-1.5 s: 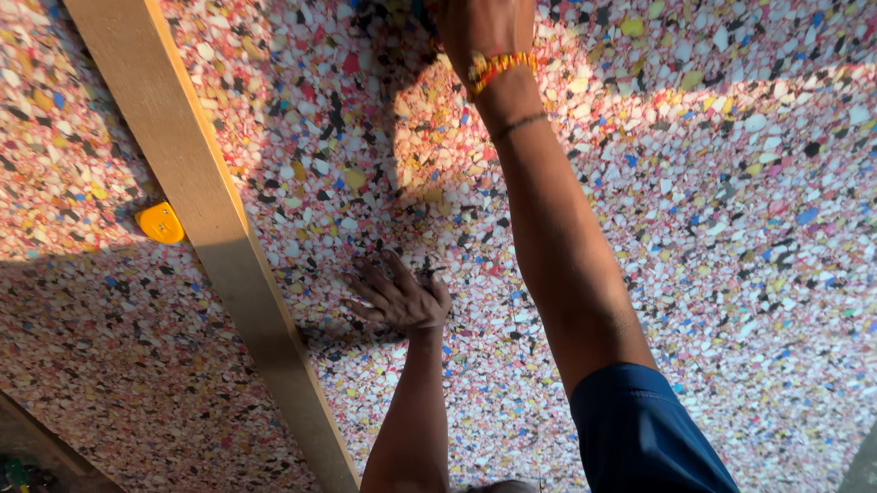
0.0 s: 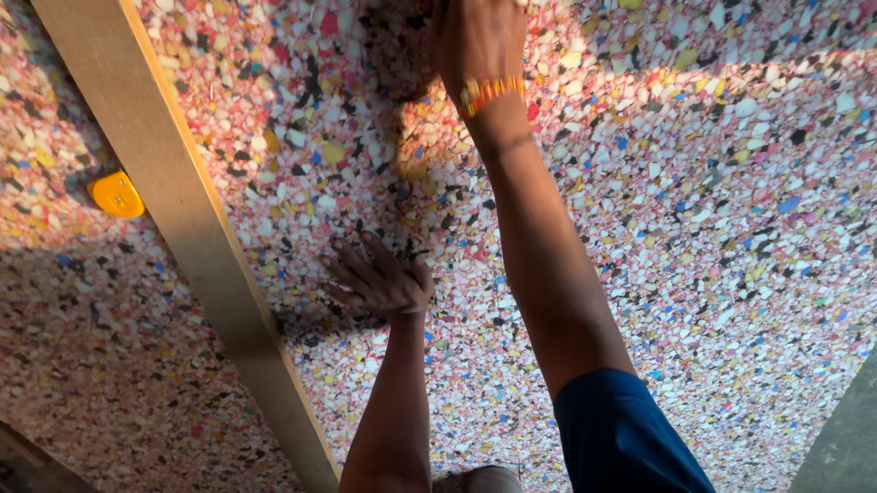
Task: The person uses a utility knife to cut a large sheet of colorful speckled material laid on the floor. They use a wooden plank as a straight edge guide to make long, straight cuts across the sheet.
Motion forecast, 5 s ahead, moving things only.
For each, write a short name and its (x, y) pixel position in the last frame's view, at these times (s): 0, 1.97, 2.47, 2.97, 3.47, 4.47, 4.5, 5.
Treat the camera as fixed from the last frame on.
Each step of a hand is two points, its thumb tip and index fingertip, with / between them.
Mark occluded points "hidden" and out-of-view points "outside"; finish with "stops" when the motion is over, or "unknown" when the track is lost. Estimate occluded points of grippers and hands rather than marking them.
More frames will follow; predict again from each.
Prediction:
right hand: (445, 10)/(454, 21) (446, 21)/(450, 26) (463, 11)/outside (454, 47)/(462, 49) (470, 66)/(474, 15) (470, 102)/(472, 65) (470, 107)/(473, 68) (477, 136)/(480, 101)

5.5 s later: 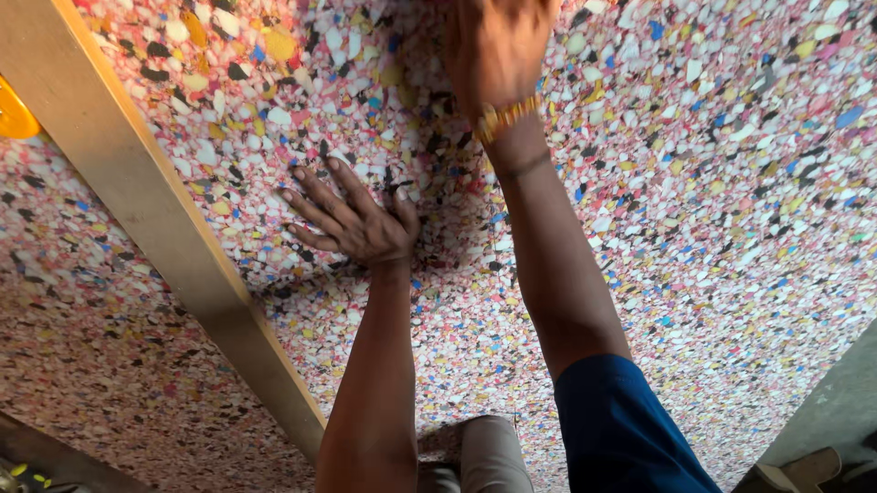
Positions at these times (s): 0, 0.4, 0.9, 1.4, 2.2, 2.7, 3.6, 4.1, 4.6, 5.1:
long knife with wooden handle: hidden hidden (462, 44) (488, 148) (522, 288) hidden hidden hidden outside (466, 8)

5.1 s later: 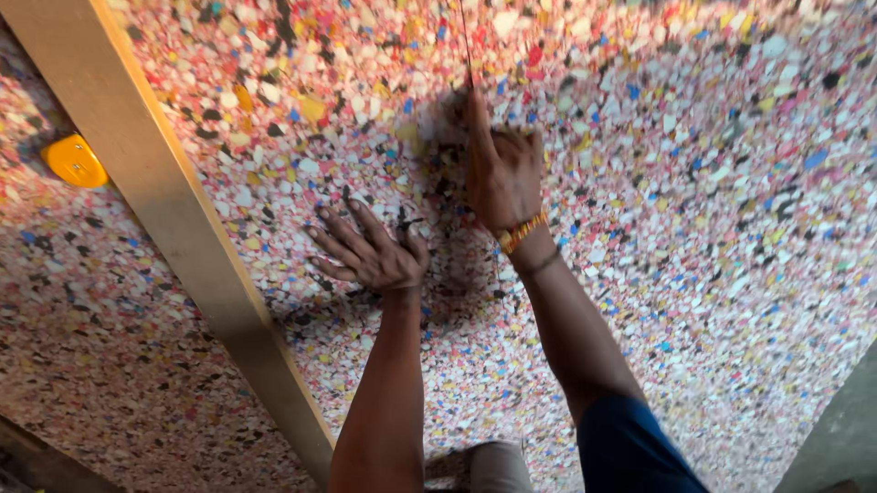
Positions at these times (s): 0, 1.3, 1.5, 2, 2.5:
long knife with wooden handle: (470, 77) (479, 195) (479, 195) (479, 195) (480, 150)
left hand: (402, 230)/(347, 203) (410, 228)/(352, 209) (420, 249)/(359, 224) (458, 337)/(369, 295) (466, 341)/(372, 300)
right hand: (472, 130)/(478, 74) (622, 277)/(657, 252) (623, 272)/(658, 248) (617, 275)/(659, 260) (477, 183)/(489, 145)

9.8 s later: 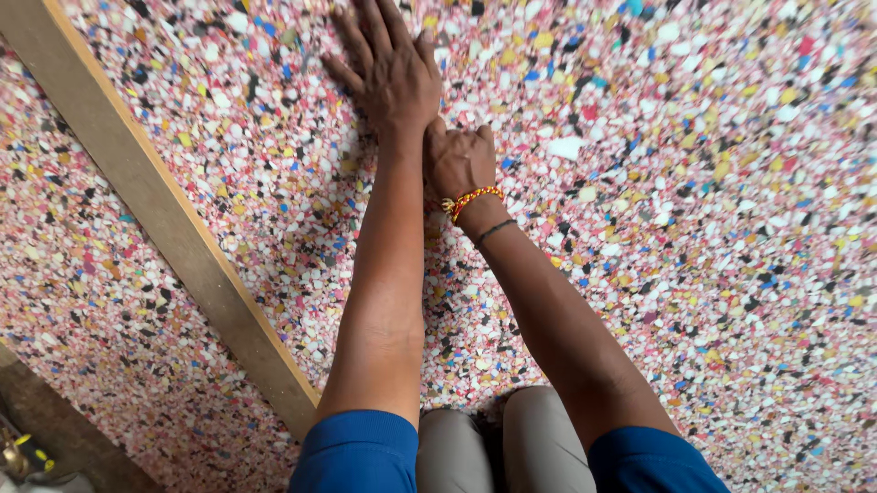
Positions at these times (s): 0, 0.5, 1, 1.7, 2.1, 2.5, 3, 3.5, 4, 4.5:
long knife with wooden handle: hidden (408, 97) (400, 70) (412, 84) (409, 88) (410, 87) (426, 115) (434, 135) (446, 148) (443, 150)
left hand: (423, 39)/(380, 1) (394, 183)/(347, 158) (425, 127)/(407, 90) (428, 85)/(364, 61) (427, 104)/(418, 121) (426, 104)/(420, 105) (443, 143)/(447, 148) (453, 167)/(451, 177) (454, 265)/(419, 237) (454, 266)/(419, 238)
right hand: (434, 139)/(438, 132) (434, 144)/(446, 138) (433, 148)/(444, 138) (435, 163)/(448, 143) (431, 162)/(442, 141) (438, 163)/(451, 164) (455, 197)/(473, 202) (457, 213)/(469, 200) (458, 189)/(455, 160) (456, 188)/(445, 157)

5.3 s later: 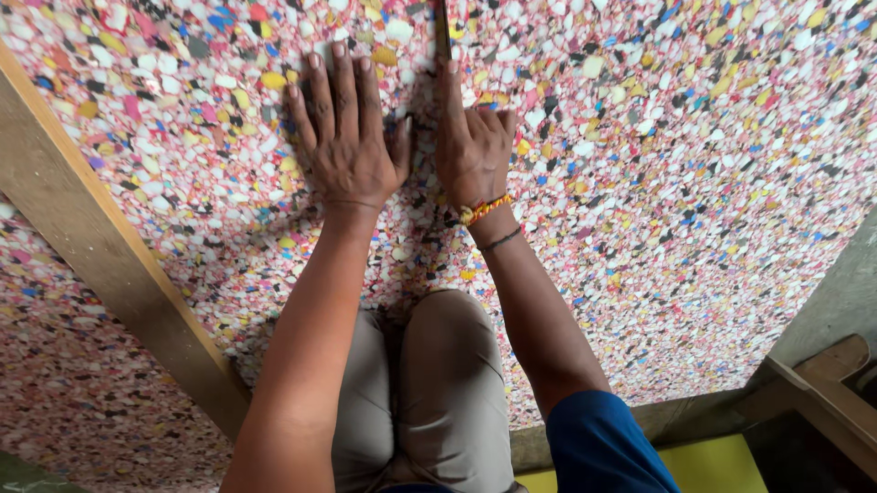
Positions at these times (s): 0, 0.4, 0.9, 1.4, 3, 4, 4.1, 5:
long knife with wooden handle: (445, 41) (447, 107) (450, 117) (450, 117) hidden hidden hidden hidden
left hand: (402, 119)/(360, 60) (402, 127)/(359, 68) (388, 155)/(352, 107) (389, 154)/(354, 104) (432, 326)/(407, 301) (431, 320)/(405, 297) (430, 320)/(406, 297) (436, 396)/(385, 356)
right hand: (454, 128)/(460, 74) (449, 184)/(458, 139) (597, 111)/(640, 73) (594, 120)/(636, 85) unknown

